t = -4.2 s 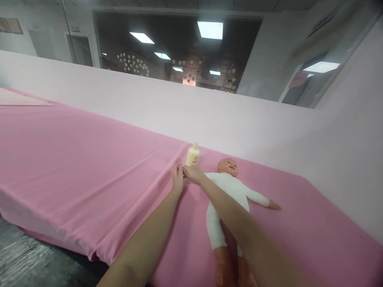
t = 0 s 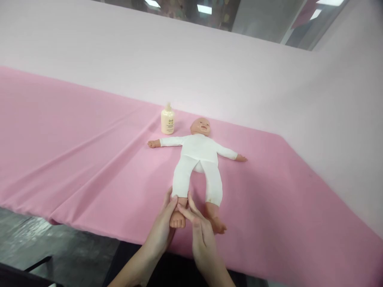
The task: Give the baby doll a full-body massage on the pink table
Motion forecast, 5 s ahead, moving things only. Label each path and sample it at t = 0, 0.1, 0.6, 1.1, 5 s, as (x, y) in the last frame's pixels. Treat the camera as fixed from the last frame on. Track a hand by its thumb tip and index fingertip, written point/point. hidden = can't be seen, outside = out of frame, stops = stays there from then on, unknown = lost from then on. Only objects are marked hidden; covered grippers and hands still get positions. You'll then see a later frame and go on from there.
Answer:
right hand: (188, 215)/(179, 200) (187, 216)/(178, 201) (180, 223)/(177, 201) (177, 225)/(178, 201) unknown

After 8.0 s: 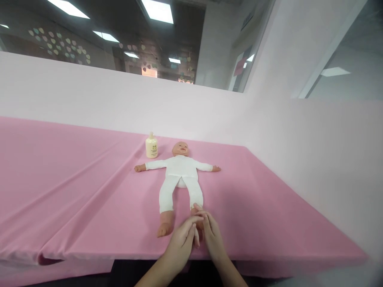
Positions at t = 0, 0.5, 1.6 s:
left hand: (198, 221)/(206, 218) (186, 178)/(192, 178) (179, 147)/(173, 147)
right hand: (204, 213)/(193, 213) (191, 220)/(195, 233) (201, 169)/(199, 173)

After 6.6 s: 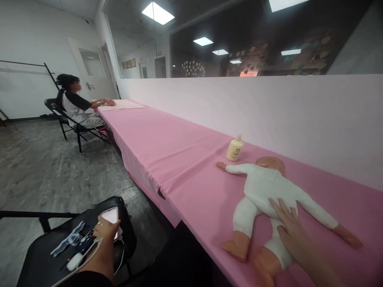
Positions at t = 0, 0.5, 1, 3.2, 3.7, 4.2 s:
smartphone with white cable: (111, 222) (115, 216) (118, 210) hidden hidden hidden
right hand: (281, 224)/(271, 201) (280, 225)/(272, 201) (280, 226)/(272, 201) (284, 227)/(271, 201) (283, 229)/(272, 201) (285, 231)/(270, 200)

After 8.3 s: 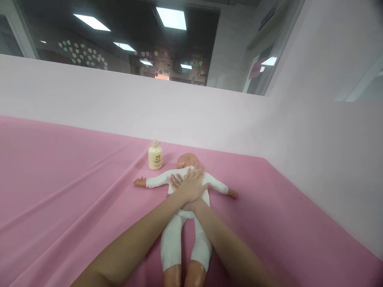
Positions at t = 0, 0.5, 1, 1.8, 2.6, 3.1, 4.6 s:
left hand: (212, 184)/(208, 167) (203, 185)/(198, 170) (199, 182)/(199, 171) (187, 179)/(188, 169) (200, 193)/(203, 180) (195, 190)/(201, 181) (193, 185)/(194, 176)

